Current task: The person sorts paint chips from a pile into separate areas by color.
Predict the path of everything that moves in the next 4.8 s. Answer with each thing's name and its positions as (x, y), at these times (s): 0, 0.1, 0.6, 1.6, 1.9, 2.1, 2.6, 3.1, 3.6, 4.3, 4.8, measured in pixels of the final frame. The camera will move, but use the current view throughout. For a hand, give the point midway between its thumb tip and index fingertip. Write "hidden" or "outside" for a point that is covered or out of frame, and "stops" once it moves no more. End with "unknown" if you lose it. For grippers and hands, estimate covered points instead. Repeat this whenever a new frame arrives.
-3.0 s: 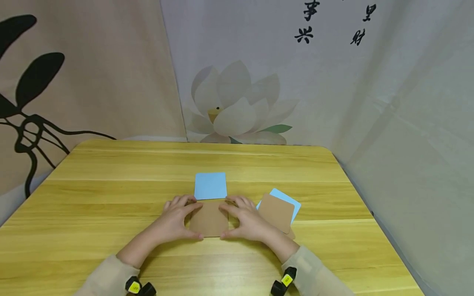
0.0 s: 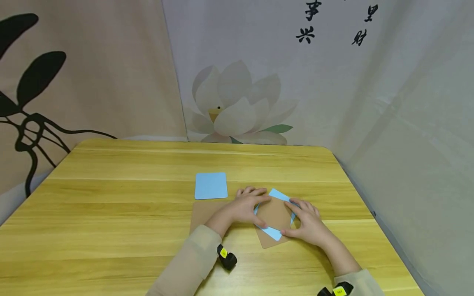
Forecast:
brown square paint chip: (275, 213) (274, 213) (274, 214) (265, 214) (256, 216) (249, 216) (223, 212) (208, 212) (205, 214) (202, 213) (201, 210)
left hand: (266, 211) (266, 211) (266, 212) (255, 214) (246, 215) (239, 216) (219, 216) (204, 216) (200, 218) (200, 218) (206, 218)
right hand: (278, 215) (278, 215) (277, 216) (267, 217) (258, 218) (252, 219) (231, 217) (216, 216) (212, 217) (212, 217) (226, 220)

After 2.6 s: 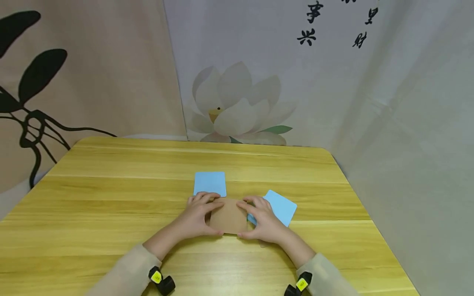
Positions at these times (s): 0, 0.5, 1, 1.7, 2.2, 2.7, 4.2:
brown square paint chip: (229, 216) (214, 217) (211, 219) stops
left hand: (220, 217) (206, 218) (202, 219) (202, 219) (208, 219) (228, 220) (266, 205)
right hand: (232, 218) (218, 217) (214, 218) (214, 219) (227, 221) (253, 219) (282, 215)

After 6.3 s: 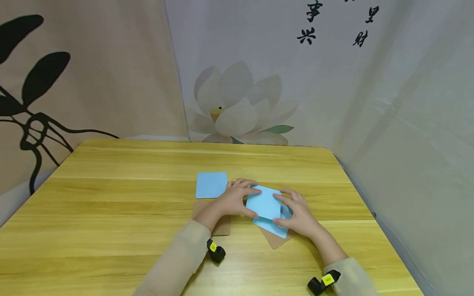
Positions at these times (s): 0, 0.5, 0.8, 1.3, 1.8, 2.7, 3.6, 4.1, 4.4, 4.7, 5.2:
light blue square paint chip: (264, 203) (242, 195) (231, 192) (216, 187) (211, 184) stops
left hand: (257, 203) (235, 197) (225, 194) (210, 190) unknown
right hand: (268, 207) (248, 199) (236, 195) (222, 190) (216, 186) (216, 186) (233, 188) (248, 195) (256, 198) (264, 202) (275, 209)

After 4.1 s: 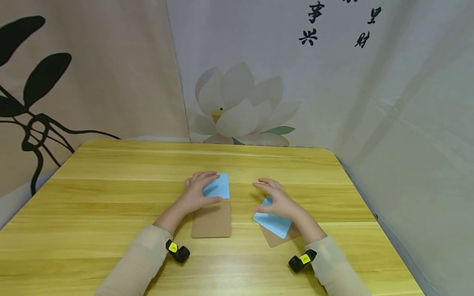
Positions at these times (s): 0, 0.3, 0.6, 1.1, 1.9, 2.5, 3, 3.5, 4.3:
left hand: (217, 187) (225, 191) (238, 196) (256, 203) (265, 210) (264, 212) stops
right hand: (249, 196) (257, 200) (265, 203) (276, 210) (277, 219) stops

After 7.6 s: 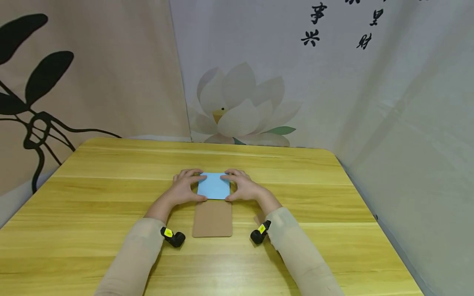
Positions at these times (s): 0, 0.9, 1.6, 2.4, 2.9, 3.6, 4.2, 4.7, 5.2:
brown square paint chip: (260, 218) (260, 218) (260, 218) (260, 218) (260, 218) (282, 226) stops
left hand: (203, 187) (203, 185) (208, 188) (233, 201) (251, 217) (268, 228) stops
right hand: (218, 187) (219, 187) (237, 194) (261, 210) (272, 218) (277, 223) (275, 224) (273, 225) (271, 224)

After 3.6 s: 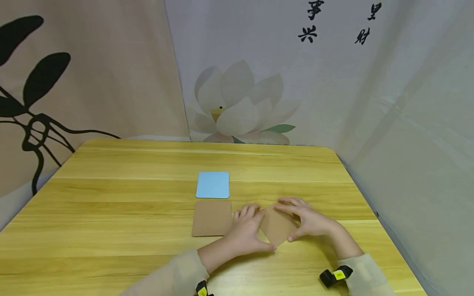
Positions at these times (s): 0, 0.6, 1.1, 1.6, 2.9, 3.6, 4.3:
brown square paint chip: (278, 224) (278, 224) (278, 225) (276, 224) (243, 219) (216, 217) (212, 217)
left hand: (267, 227) (265, 228) (265, 229) (265, 230) (233, 220) (205, 218) (199, 219)
right hand: (276, 222) (275, 223) (273, 224) (270, 223) (245, 220) (218, 219) (212, 219)

